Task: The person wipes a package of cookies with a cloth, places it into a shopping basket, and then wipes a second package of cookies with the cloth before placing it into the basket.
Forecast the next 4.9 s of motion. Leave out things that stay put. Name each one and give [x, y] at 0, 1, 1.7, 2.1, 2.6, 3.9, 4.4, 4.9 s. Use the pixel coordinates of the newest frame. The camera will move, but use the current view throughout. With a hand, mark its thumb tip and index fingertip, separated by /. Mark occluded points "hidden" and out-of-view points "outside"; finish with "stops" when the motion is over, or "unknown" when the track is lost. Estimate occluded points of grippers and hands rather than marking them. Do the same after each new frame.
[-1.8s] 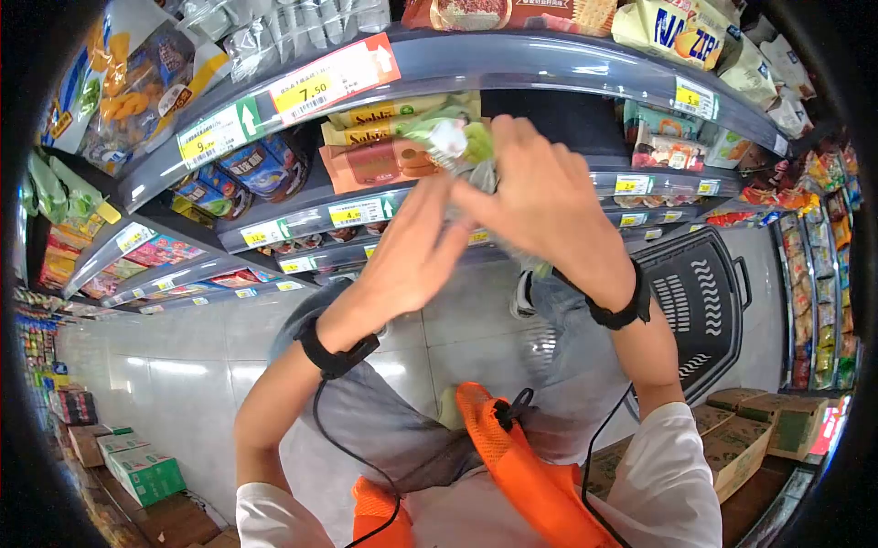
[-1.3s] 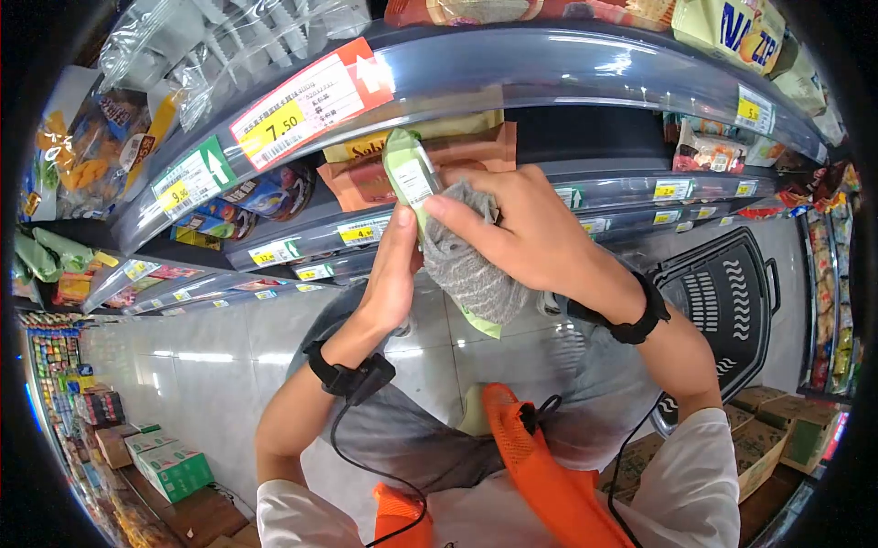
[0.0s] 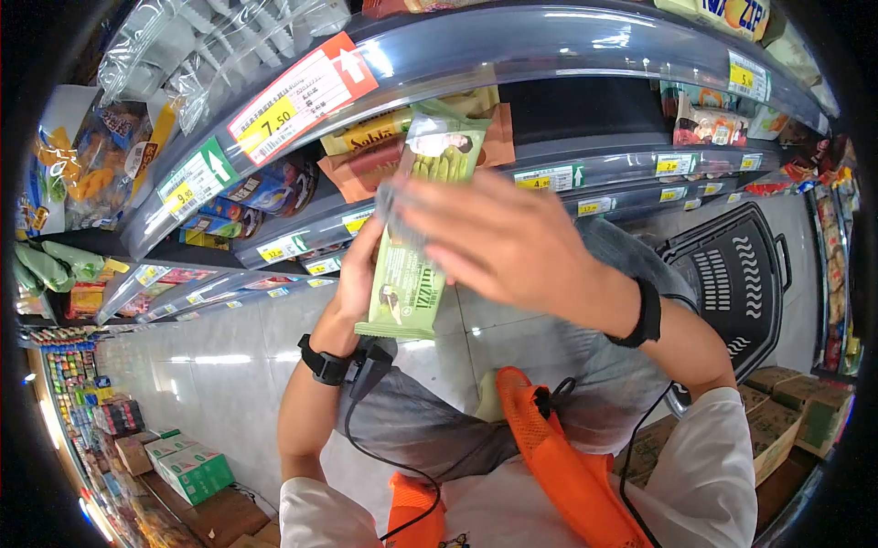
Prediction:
green Franzzi cookie package: [420, 226] [432, 246] [435, 236] [425, 216] [427, 209] [423, 216] [421, 226] [436, 245]
gray cloth: [401, 214] [472, 167] [432, 191] [401, 253] [375, 301] [381, 325] [405, 245] [477, 159]
left hand: [359, 205]/[424, 202] [384, 210]/[450, 219] [388, 197]/[455, 208] [372, 199]/[432, 190] [379, 191]/[435, 187] [376, 200]/[426, 190] [376, 211]/[425, 197] [401, 214]/[436, 198]
right hand: [440, 251]/[417, 210] [473, 169]/[455, 130] [454, 213]/[423, 192] [425, 265]/[387, 261] [406, 326]/[372, 314] [419, 339]/[378, 347] [433, 267]/[395, 255] [483, 160]/[448, 132]

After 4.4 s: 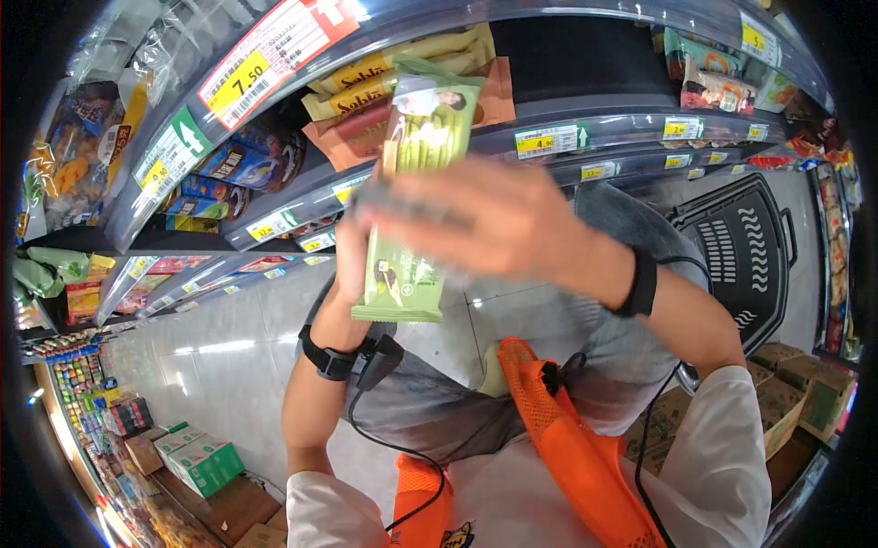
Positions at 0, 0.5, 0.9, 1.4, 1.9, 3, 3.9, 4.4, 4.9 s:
green Franzzi cookie package: [416, 189] [433, 209] [436, 182] [432, 224] [387, 203] [400, 209] stops
gray cloth: [398, 208] [475, 110] [381, 287] [481, 123] [389, 237] [399, 295] [403, 311] [464, 148] [457, 149]
left hand: [366, 175]/[419, 158] [393, 176]/[431, 159] [384, 179]/[431, 159] [385, 175]/[467, 171] [357, 146]/[420, 144] [369, 154]/[424, 149] [375, 153]/[417, 164] [368, 156]/[425, 144] [348, 159]/[411, 135]
right hand: [430, 232]/[387, 220] [482, 112]/[441, 81] [427, 305]/[399, 312] [491, 127]/[454, 92] [436, 252]/[402, 248] [430, 305]/[402, 304] [428, 334]/[418, 322] [472, 171]/[433, 149] [461, 155]/[422, 123]

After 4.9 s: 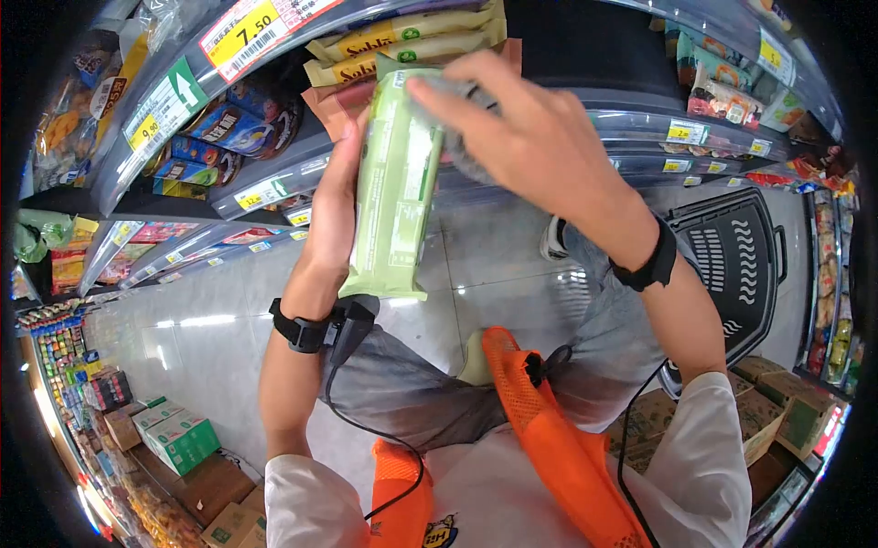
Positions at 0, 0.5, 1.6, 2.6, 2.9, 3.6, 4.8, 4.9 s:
green Franzzi cookie package: [398, 182] [382, 168] [418, 183] [407, 168] [401, 165] [394, 162] [386, 166] [388, 168]
gray cloth: [464, 123] [380, 273] [468, 87] [410, 285] [388, 280] [387, 237] [382, 284] [383, 284]
left hand: [348, 125]/[415, 107] [336, 116]/[397, 104] [382, 126]/[410, 105] [369, 128]/[429, 120] [371, 134]/[409, 111] [365, 128]/[394, 97] [362, 137]/[385, 112] [363, 138]/[384, 113]
right hand: [467, 130]/[430, 93] [414, 285]/[398, 263] [463, 120]/[435, 89] [422, 311]/[435, 303] [416, 304]/[412, 293] [418, 243]/[401, 235] [393, 308]/[394, 291] [400, 303]/[395, 287]

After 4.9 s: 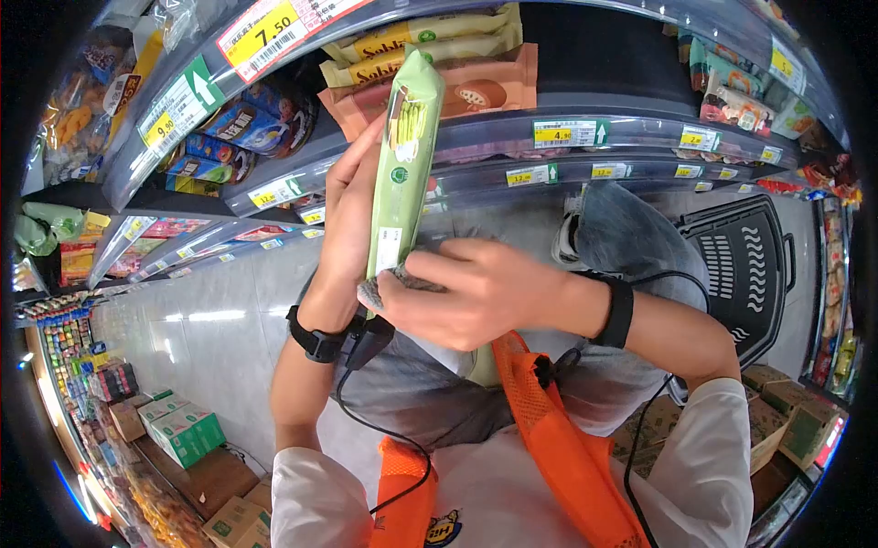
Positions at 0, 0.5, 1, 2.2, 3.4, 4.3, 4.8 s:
green Franzzi cookie package: [405, 170] [414, 198] [424, 194] [431, 204] [419, 191] [425, 202] [396, 181]
gray cloth: [398, 285] [448, 147] [497, 91] [492, 89] [428, 176] [463, 127] [415, 298]
left hand: [379, 140]/[400, 115] [398, 156]/[421, 130] [409, 146]/[433, 124] [391, 135]/[448, 139] [378, 123]/[442, 130] [382, 134]/[440, 132] [345, 131]/[412, 120]
right hand: [414, 305]/[410, 289] [461, 176]/[413, 140] [497, 129]/[455, 97] [499, 124]/[462, 95] [455, 192]/[444, 185] [480, 145]/[443, 129] [433, 318]/[430, 304]

